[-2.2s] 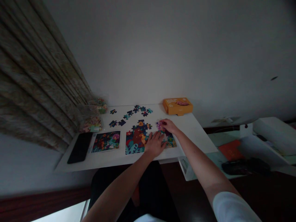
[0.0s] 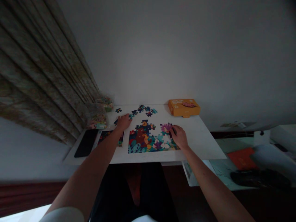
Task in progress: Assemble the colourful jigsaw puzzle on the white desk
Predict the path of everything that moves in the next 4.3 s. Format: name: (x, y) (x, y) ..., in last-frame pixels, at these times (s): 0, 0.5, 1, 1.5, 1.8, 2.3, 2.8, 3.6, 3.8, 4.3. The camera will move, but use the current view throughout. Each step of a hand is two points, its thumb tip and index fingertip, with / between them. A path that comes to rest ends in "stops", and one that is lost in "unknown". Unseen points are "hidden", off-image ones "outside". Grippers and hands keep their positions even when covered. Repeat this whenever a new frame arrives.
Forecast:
teal jigsaw piece: (131, 116) (131, 116) (132, 115) (136, 117) (151, 128) (162, 137) (161, 136) (157, 127) (156, 126) (159, 127)
left hand: (131, 120)/(129, 116) (132, 117)/(129, 113) (132, 119)/(132, 112) (137, 119)/(135, 117) (151, 128)/(150, 126) (160, 139)/(160, 137) (159, 135)/(160, 132) (155, 136)/(156, 130) stops
right hand: (171, 128)/(170, 127) (171, 128)/(170, 127) (171, 128)/(170, 127) (174, 127)/(174, 126) (173, 130)/(173, 130) (161, 141)/(162, 137) (161, 138)/(163, 140) (160, 127)/(158, 125) (160, 127)/(158, 124) (162, 128)/(161, 124)

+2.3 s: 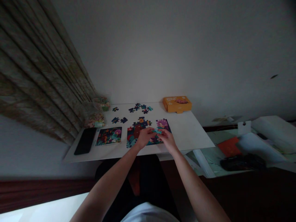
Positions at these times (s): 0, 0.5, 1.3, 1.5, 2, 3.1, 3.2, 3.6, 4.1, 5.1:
teal jigsaw piece: (158, 131) (157, 130) (152, 123) (152, 122) (155, 122) (152, 127) stops
left hand: (156, 133)/(156, 132) (154, 129)/(156, 127) (151, 131)/(152, 126) (151, 131)/(152, 126) (151, 131)/(152, 126) (150, 132)/(152, 125) (149, 131)/(151, 125) (147, 135)/(145, 128) (149, 135)/(151, 129) (147, 130)/(147, 123)
right hand: (157, 134)/(158, 131) (157, 132)/(158, 134) (156, 123)/(154, 121) (156, 123)/(154, 120) (158, 124)/(157, 120) (155, 129)/(153, 125) (153, 128)/(152, 124) (152, 128)/(150, 125) (152, 128)/(151, 125) (154, 129)/(152, 126)

